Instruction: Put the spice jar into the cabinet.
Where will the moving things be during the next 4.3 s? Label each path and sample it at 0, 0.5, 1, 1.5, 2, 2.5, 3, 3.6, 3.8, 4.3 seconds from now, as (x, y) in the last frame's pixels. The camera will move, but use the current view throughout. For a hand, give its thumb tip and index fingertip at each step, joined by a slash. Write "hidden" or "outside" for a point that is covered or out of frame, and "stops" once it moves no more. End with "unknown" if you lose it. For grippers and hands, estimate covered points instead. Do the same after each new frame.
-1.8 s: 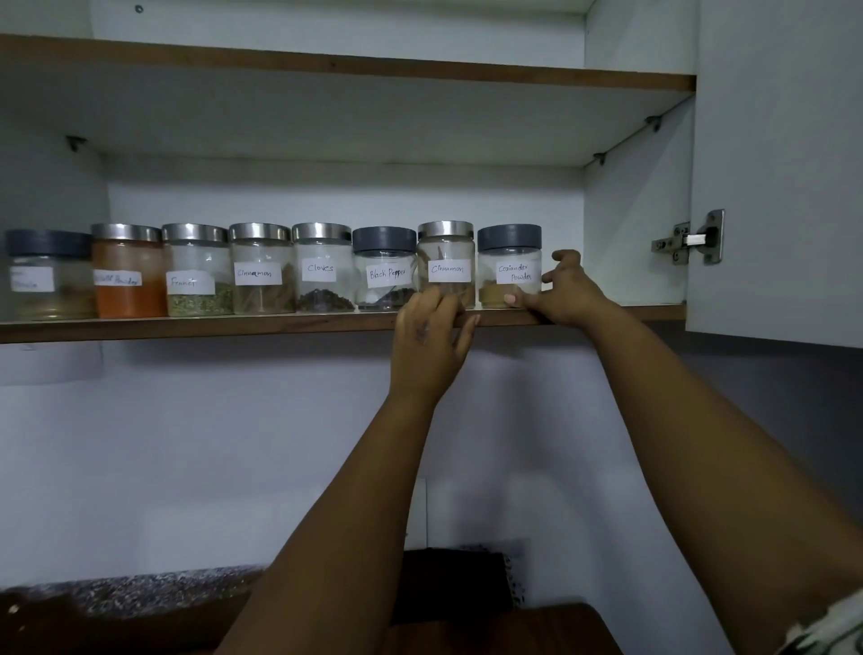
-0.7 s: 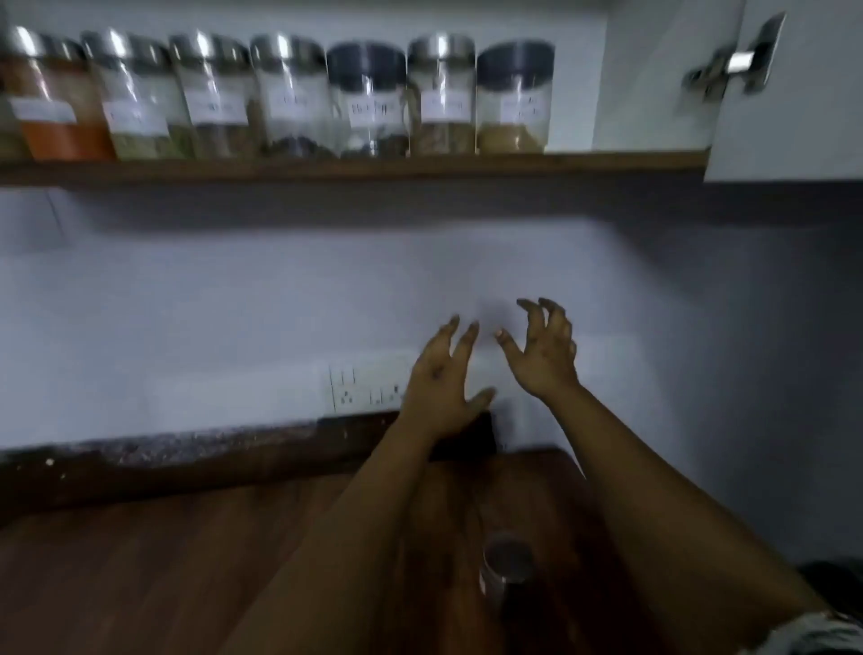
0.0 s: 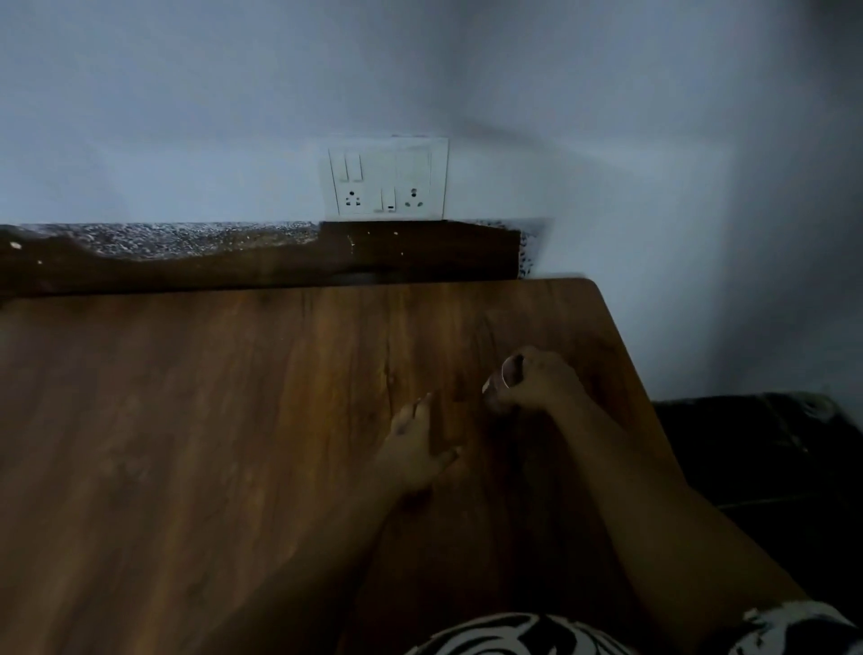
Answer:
steel-lid black pepper jar: (506, 384) (445, 373) (413, 382) (363, 393) (351, 329) (515, 203) hidden outside outside outside
left hand: (462, 446)/(429, 388) (472, 417)/(444, 354) (452, 426)/(419, 333) (391, 405)/(403, 349) (394, 335)/(385, 311) (498, 276)/(466, 216) outside outside outside outside
right hand: (495, 397)/(509, 359) (426, 348)/(431, 307) (391, 325)/(415, 300) (378, 291)/(384, 304) (381, 358)/(413, 285) (502, 269)/(549, 183) unknown

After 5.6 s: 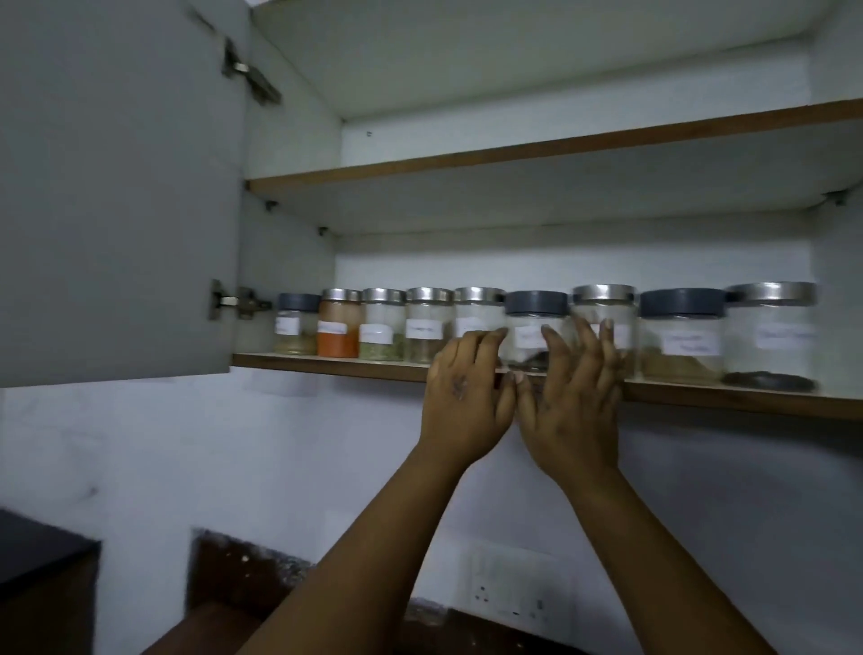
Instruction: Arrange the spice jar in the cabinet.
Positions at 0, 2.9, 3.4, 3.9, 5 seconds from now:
grey-lid garam masala jar: (297, 324) (333, 329) (328, 323) stops
orange chilli powder jar: (338, 323) (365, 328) (364, 319) stops
left hand: (508, 371)/(502, 332) (349, 298)/(352, 283) (356, 266)/(367, 250) (389, 294)/(395, 289) (401, 305)/(411, 296)
right hand: (524, 375)/(548, 332) (347, 289)/(355, 284) (375, 247)/(387, 232) (421, 291)/(423, 286) (440, 299)/(445, 302)

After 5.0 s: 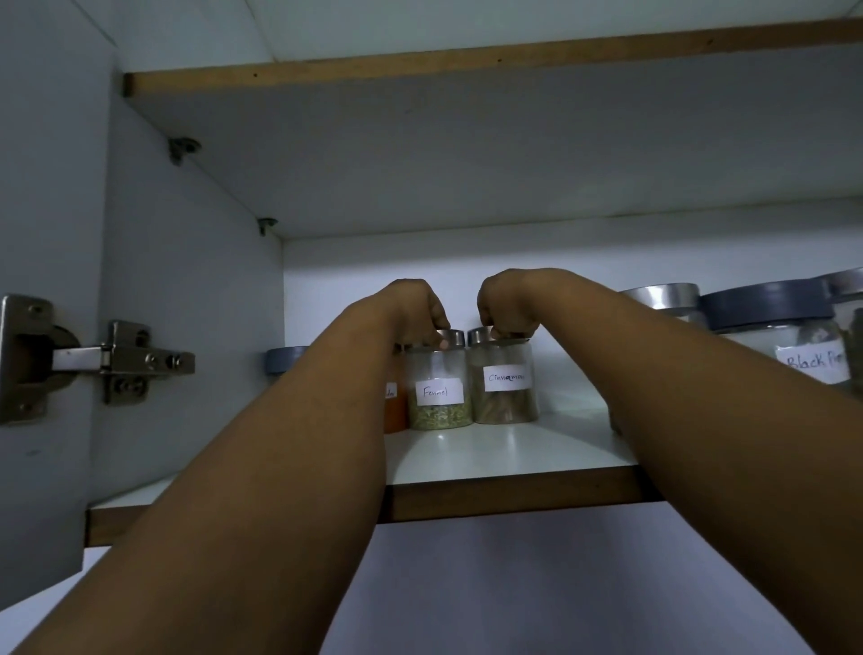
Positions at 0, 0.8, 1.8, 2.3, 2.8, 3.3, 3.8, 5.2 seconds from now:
steel-lid cloves jar: (663, 308) (663, 308) (641, 367) (627, 368) (578, 371) (584, 370) (660, 355) (660, 355)
grey-lid black pepper jar: (782, 338) (782, 338) outside (776, 358) (674, 364) (673, 364) (699, 370) (699, 370)
steel-lid cinnamon stick jar: (848, 317) (848, 317) (848, 317) (848, 317) (848, 317) (848, 317) (848, 317) (785, 357)
left hand: (440, 339)/(447, 325) (495, 294)/(477, 302) (717, 290)/(676, 290) (660, 313)/(649, 301) (581, 326)/(581, 320) (579, 324)/(579, 308) (638, 259)/(632, 211) (798, 295)/(788, 290)
right hand: (502, 325)/(512, 329) (516, 218)/(545, 227) (775, 291)/(736, 287) (699, 312)/(678, 305) (639, 330)/(624, 319) (648, 323)/(632, 323) (639, 241)/(639, 159) (860, 293)/(838, 294)

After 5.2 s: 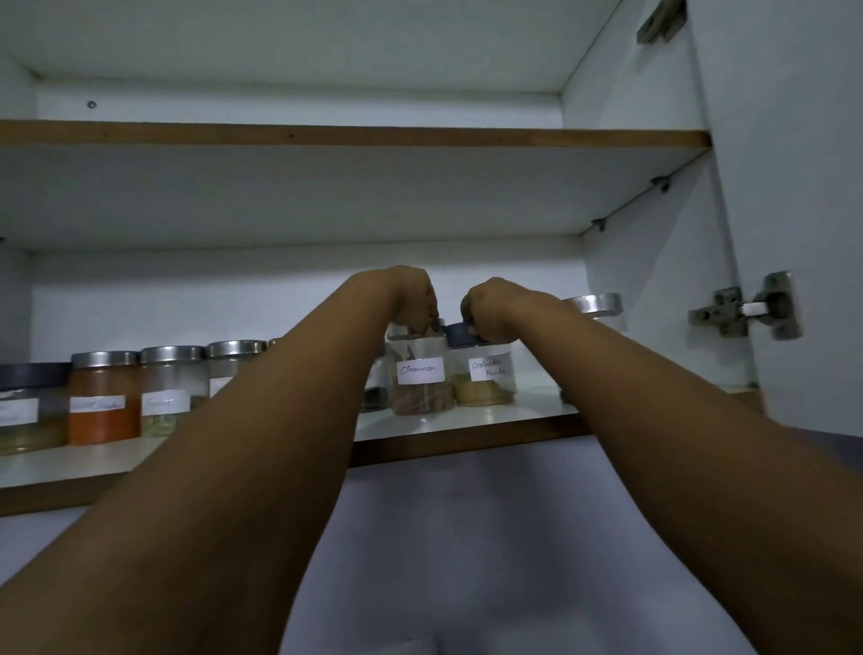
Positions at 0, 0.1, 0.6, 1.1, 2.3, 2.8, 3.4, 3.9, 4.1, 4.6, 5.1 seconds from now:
steel-lid black pepper jar: (596, 321) (596, 321) (596, 321) (596, 321) (596, 321) (546, 356) (522, 358) stops
grey-lid coriander powder jar: (481, 365) (475, 366) (466, 366) stops
left hand: (422, 324)/(434, 318) (420, 326)/(434, 319) (422, 333)/(425, 323) (418, 333)/(420, 322) (507, 396)/(497, 431) (511, 397)/(497, 428) stops
right hand: (476, 321)/(476, 321) (470, 328)/(471, 322) (461, 333)/(464, 328) (465, 329)/(465, 321) (569, 282)/(567, 283) (534, 306)/(531, 302) (529, 323)/(511, 313) (523, 323)/(523, 317) (533, 324)/(520, 318) (527, 321)/(519, 312) (533, 331)/(523, 305)

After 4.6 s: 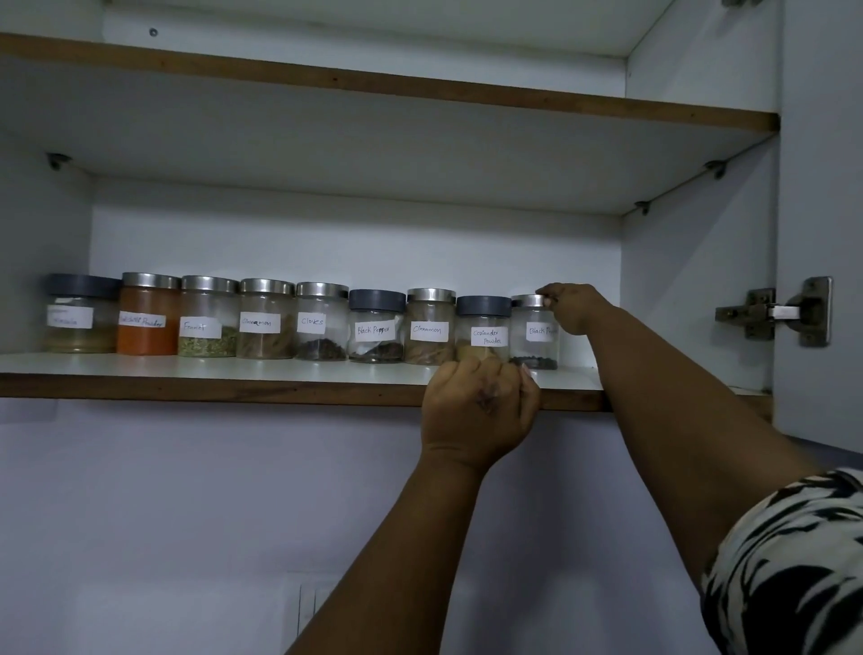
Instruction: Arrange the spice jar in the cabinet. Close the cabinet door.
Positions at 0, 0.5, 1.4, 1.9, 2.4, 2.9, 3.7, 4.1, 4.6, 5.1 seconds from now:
wooden cabinet door: (823, 223) (823, 223) (823, 223) (823, 223) outside hidden (629, 52) (545, 138) (526, 192) (583, 82)
left hand: (513, 360)/(502, 387) (516, 359)/(501, 386) (501, 429)/(495, 389) outside/(418, 358) unknown
right hand: (550, 297)/(544, 287) (555, 308)/(550, 281) (572, 391)/(583, 374) unknown

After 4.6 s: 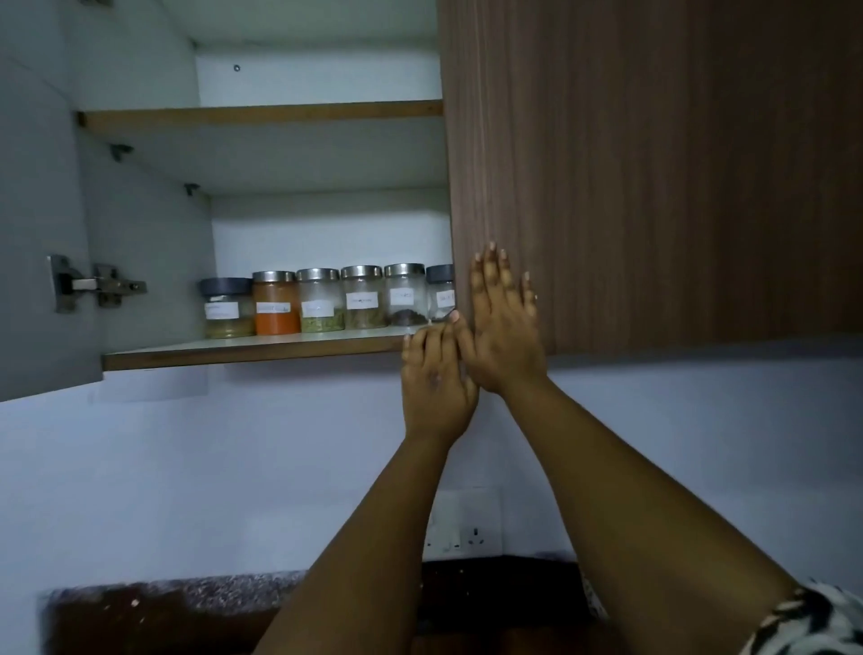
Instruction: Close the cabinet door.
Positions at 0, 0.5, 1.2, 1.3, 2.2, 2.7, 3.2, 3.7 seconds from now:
wooden cabinet door: (580, 178) (622, 94) stops
wooden cabinet door: (43, 203) (43, 203) (43, 203) (43, 203) hidden hidden (66, 3) (221, 110)
left hand: (463, 358)/(449, 319) (440, 443)/(413, 375) unknown
right hand: (460, 310)/(484, 258) (453, 439)/(476, 374) unknown

